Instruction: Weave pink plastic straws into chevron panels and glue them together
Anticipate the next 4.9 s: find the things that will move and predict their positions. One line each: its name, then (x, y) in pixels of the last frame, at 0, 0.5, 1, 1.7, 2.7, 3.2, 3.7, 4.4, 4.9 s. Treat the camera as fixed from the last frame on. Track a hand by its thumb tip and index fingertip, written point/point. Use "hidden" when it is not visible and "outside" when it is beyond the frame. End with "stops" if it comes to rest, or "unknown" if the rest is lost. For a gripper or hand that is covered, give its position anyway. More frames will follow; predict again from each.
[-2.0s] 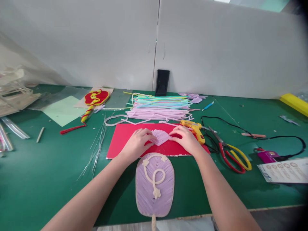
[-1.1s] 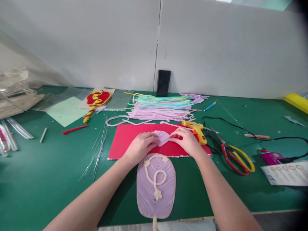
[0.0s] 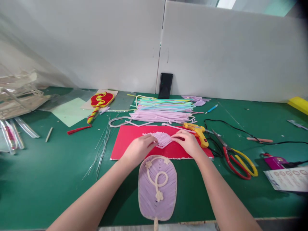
pink chevron straw panel: (162, 139) (162, 137) (162, 137) (162, 137) (163, 138) (160, 133) (153, 119) (156, 126) (158, 127)
yellow hot glue gun: (199, 132) (199, 132) (199, 132) (199, 132) (197, 129) (201, 122) (198, 121) (191, 118) (191, 119)
left hand: (156, 143)/(158, 143) (161, 147)/(163, 146) (160, 145)/(162, 145) (160, 144)/(160, 145) (159, 138)/(161, 131) (156, 134)/(158, 128) (157, 117)/(156, 118) (162, 124)/(159, 127) (163, 126)/(160, 128)
right hand: (173, 138)/(171, 139) (172, 138)/(171, 139) (172, 138)/(170, 139) (177, 134)/(175, 135) (196, 130)/(201, 135) (204, 126)/(203, 130) unknown

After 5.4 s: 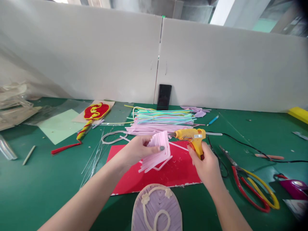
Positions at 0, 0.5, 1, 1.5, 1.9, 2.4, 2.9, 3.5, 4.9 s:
pink chevron straw panel: (157, 149) (155, 146) (154, 143) (152, 140) (151, 138) (150, 137) (150, 137) (149, 137) (147, 136)
yellow hot glue gun: (194, 137) (193, 138) (192, 138) (192, 138) (191, 138) (190, 139) (189, 139) (188, 139) (192, 138)
left hand: (163, 149)/(160, 151) (162, 145)/(160, 146) (160, 142)/(158, 143) (158, 137)/(155, 139) (156, 135)/(154, 138) (154, 134)/(153, 134) (154, 134)/(153, 134) (153, 133)/(152, 134) (152, 131)/(151, 130)

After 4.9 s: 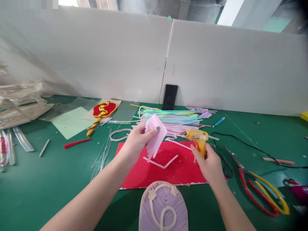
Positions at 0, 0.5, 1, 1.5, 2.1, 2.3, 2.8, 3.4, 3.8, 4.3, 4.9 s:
pink chevron straw panel: (155, 133) (159, 139) (159, 153) (157, 155) stops
yellow hot glue gun: (199, 138) (208, 142) (209, 147) stops
long pink straw: (181, 145) (181, 145) (182, 145) (180, 146) (170, 158) (170, 158) (170, 159) (169, 160) stops
left hand: (160, 129)/(158, 129) (165, 135)/(162, 134) (165, 148)/(162, 146) (162, 150)/(159, 151) stops
right hand: (192, 147)/(198, 152) (203, 146)/(210, 149) (189, 148)/(187, 148) (184, 152)/(183, 153) (174, 163)/(174, 164) (174, 164)/(173, 166) (173, 165)/(173, 166) (174, 166)/(172, 167) stops

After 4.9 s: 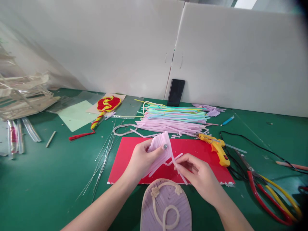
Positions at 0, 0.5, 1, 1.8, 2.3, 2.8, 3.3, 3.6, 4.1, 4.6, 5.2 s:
pink chevron straw panel: (160, 150) (160, 150) (160, 150) (160, 151) (160, 151) (161, 151) (160, 151) (160, 151) (160, 152) (163, 155) (166, 157)
long pink straw: (173, 159) (172, 160) (172, 160) (173, 160) (173, 160) (172, 160) (172, 160) (172, 160) (173, 161) (176, 165) (178, 170)
left hand: (167, 146)/(163, 150) (166, 146)/(162, 149) (166, 146)/(162, 149) (166, 147)/(163, 150) (166, 147)/(163, 150) (167, 148)/(163, 150) (166, 147)/(163, 150) (166, 146)/(162, 150) (167, 147)/(164, 150) (171, 151)/(168, 152) (173, 155)/(168, 157)

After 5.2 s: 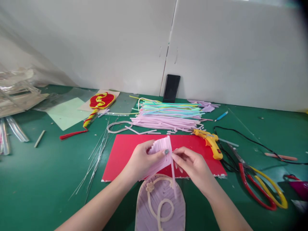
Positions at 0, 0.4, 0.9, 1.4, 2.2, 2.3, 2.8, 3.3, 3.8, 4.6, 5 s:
pink chevron straw panel: (161, 153) (161, 154) (170, 156) (182, 133) (169, 139) (169, 139) (174, 147) (175, 147) (175, 147) (183, 144) (183, 144)
long pink straw: (172, 166) (172, 166) (179, 174) (171, 144) (163, 151) (163, 152) (162, 157) (163, 158) (163, 158) (170, 154) (170, 154)
left hand: (167, 150)/(162, 153) (167, 151)/(161, 154) (168, 152)/(167, 148) (165, 149)/(164, 142) (159, 141)/(157, 140) (159, 141)/(157, 140) (166, 147)/(164, 146) (167, 149)/(167, 148) (168, 149)/(166, 148) (163, 145)/(162, 148) (166, 150)/(166, 151)
right hand: (174, 156)/(172, 158) (174, 154)/(173, 157) (179, 149)/(176, 149) (191, 142)/(191, 137) (179, 149)/(177, 146) (177, 151)/(175, 147) (167, 162)/(165, 160) (166, 162)/(165, 158) (166, 162)/(165, 158) (172, 156)/(175, 158) (173, 155)/(175, 158)

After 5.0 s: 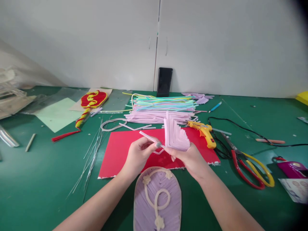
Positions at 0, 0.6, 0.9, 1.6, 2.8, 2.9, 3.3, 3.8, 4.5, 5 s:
pink chevron straw panel: (176, 136) (171, 140) (174, 139) (173, 139) (167, 141) (167, 142) (164, 145) (173, 136) (171, 136) (171, 136)
long pink straw: (163, 147) (160, 150) (162, 151) (162, 152) (159, 153) (159, 153) (156, 156) (163, 148) stops
left hand: (159, 143)/(159, 145) (160, 148)/(159, 151) (161, 150)/(159, 150) (163, 153)/(161, 152) (155, 141)/(156, 149) (155, 142)/(156, 149) (151, 137)/(155, 142) (159, 143)/(160, 145) (160, 145)/(160, 147) (159, 145)/(160, 148)
right hand: (166, 148)/(168, 150) (162, 156)/(161, 149) (164, 155)/(164, 150) (165, 157)/(165, 151) (161, 155)/(161, 150) (161, 156)/(160, 150) (159, 161)/(160, 157) (165, 151)/(165, 148) (166, 148)/(165, 148) (166, 147)/(166, 148)

